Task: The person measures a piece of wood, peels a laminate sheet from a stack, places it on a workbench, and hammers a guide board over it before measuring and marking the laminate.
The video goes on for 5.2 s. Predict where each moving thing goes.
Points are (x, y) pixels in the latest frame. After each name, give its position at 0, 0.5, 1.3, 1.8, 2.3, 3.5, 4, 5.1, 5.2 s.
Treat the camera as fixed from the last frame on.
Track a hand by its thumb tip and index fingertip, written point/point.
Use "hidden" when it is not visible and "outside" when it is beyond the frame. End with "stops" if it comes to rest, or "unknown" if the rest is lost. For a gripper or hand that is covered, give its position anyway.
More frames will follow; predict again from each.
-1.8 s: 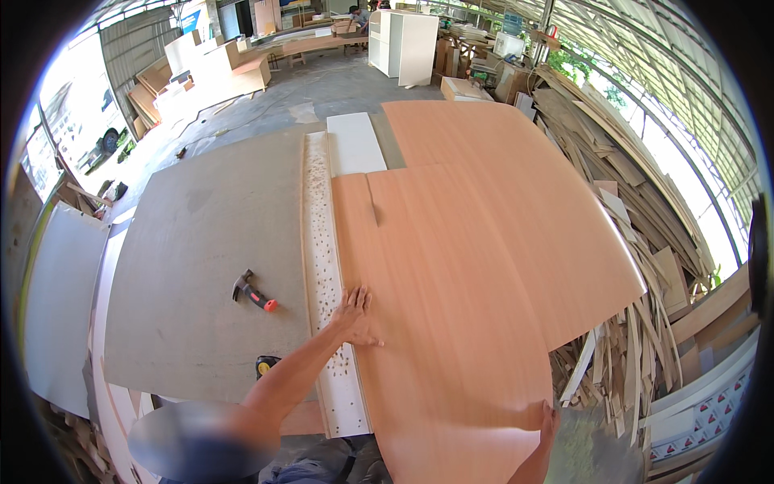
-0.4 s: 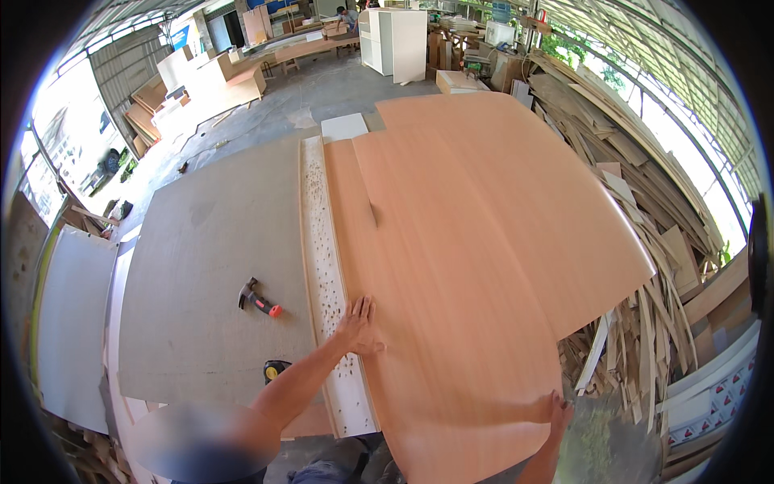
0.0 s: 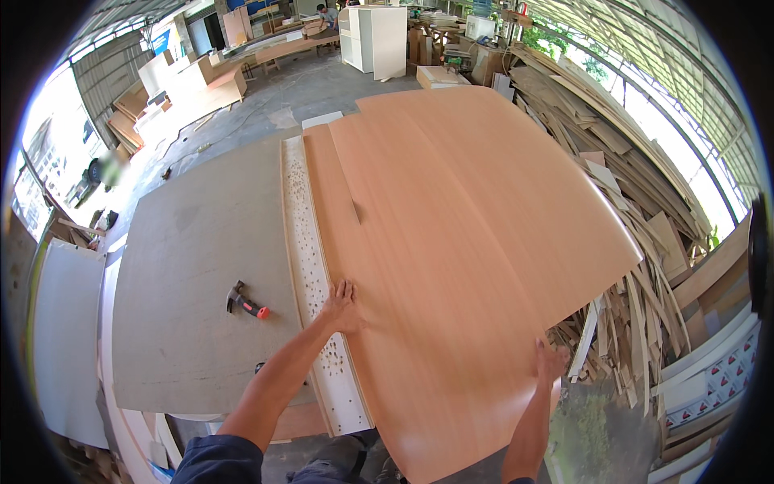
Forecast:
wide wood-grain laminate sheet: (433, 284) (424, 273) (423, 258) (419, 254) (426, 250) (423, 257) (418, 254) stops
right hand: (539, 342)/(563, 348) (543, 341)/(558, 344) (529, 317)/(557, 327) (541, 361)/(539, 371) (533, 321)/(560, 331) (523, 312)/(551, 320) (541, 362)/(537, 369) (540, 367)/(540, 380) (540, 366)/(540, 380)

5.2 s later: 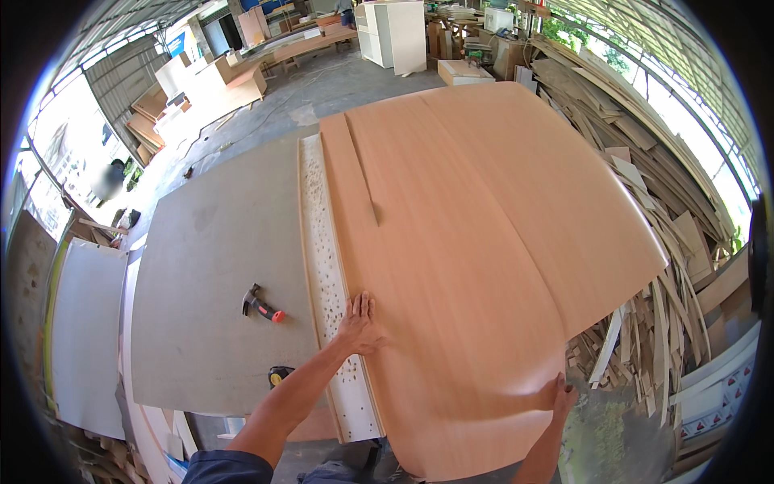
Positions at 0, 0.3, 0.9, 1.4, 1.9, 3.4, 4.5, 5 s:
wide wood-grain laminate sheet: (439, 260) (437, 257) (436, 256) (436, 254) (440, 243) (423, 210) (409, 182) (404, 170)
left hand: (385, 341)/(370, 299) (378, 320)/(362, 282) (391, 335)/(374, 293) (392, 333)/(372, 289) (382, 304)/(364, 267) (376, 360)/(370, 314) (355, 284)/(349, 250) (350, 260)/(343, 231)
right hand: (561, 374)/(561, 387) (557, 340)/(571, 351) (556, 412)/(552, 416) (520, 439)/(522, 432) (518, 409)/(520, 405) (473, 310)/(468, 316) (446, 244)/(443, 254) (436, 223)/(434, 230)

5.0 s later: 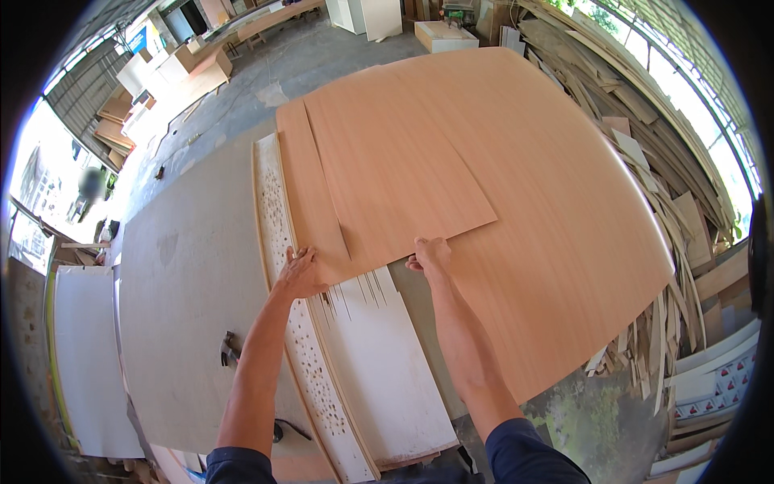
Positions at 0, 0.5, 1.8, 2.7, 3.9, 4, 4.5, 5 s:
wide wood-grain laminate sheet: (377, 175) (384, 161) (481, 221) (514, 269) (550, 372) (542, 373) (544, 406) (600, 393)
narrow wood-grain laminate strip: hidden (306, 183) (134, 197) hidden (189, 425) stops
left hand: (325, 289)/(313, 254) (321, 276)/(311, 245) (43, 348)/(36, 328) unknown
right hand: (420, 239)/(417, 246) (412, 221)/(409, 231) (581, 360)/(575, 365) (611, 414)/(605, 413) outside outside outside outside

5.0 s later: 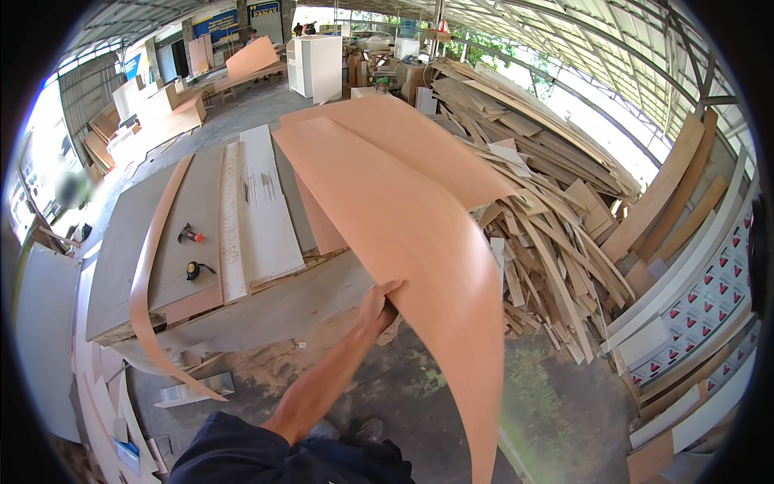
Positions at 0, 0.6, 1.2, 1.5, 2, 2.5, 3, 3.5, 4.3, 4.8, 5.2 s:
wide wood-grain laminate sheet: (411, 230) (436, 229) (388, 248) (367, 263) (358, 278) (359, 292) (376, 292) (406, 303) (372, 274) (325, 302) (322, 301)
left hand: (399, 279)/(402, 271) (420, 314)/(411, 327) (365, 383)/(363, 380) (355, 418)/(344, 418) (334, 440)/(349, 430) (265, 274)/(296, 276) (325, 363)/(339, 360) (320, 313)/(340, 315) (308, 254)/(315, 252) (281, 311)/(284, 314) (261, 308)/(256, 303)
right hand: (525, 446)/(527, 447) (564, 328)/(560, 322) (507, 333)/(499, 337) (506, 350)/(492, 357) (503, 331)/(497, 333) (525, 376)/(528, 372) (513, 396)/(514, 398) (505, 370)/(506, 382) (494, 366)/(490, 377) (436, 353)/(443, 366) (430, 361)/(440, 373)

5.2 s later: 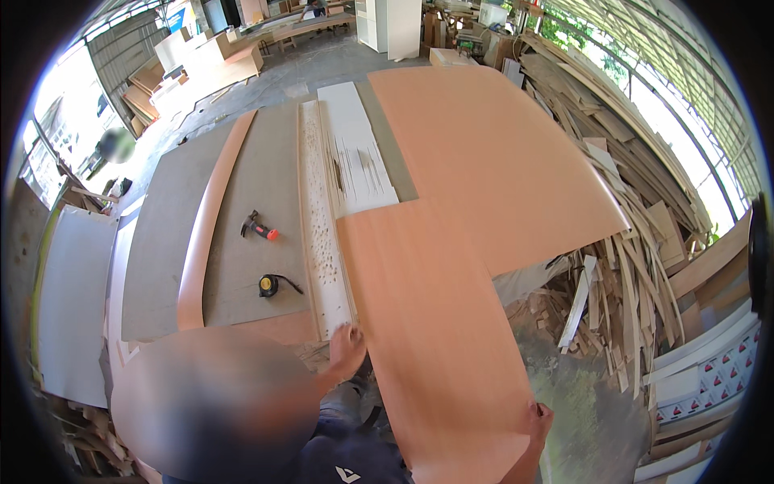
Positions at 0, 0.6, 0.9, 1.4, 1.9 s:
wide wood-grain laminate sheet: (438, 333) (427, 323) (425, 311) (422, 289) (418, 274)
left hand: (363, 338)/(356, 330) (359, 277)/(351, 230) (356, 267)/(349, 220) (354, 252)/(347, 207) (352, 242)/(346, 199)
right hand: (531, 404)/(537, 416) (528, 400)/(531, 411) (526, 388)/(528, 399) (519, 369)/(527, 383) (513, 351)/(522, 365)

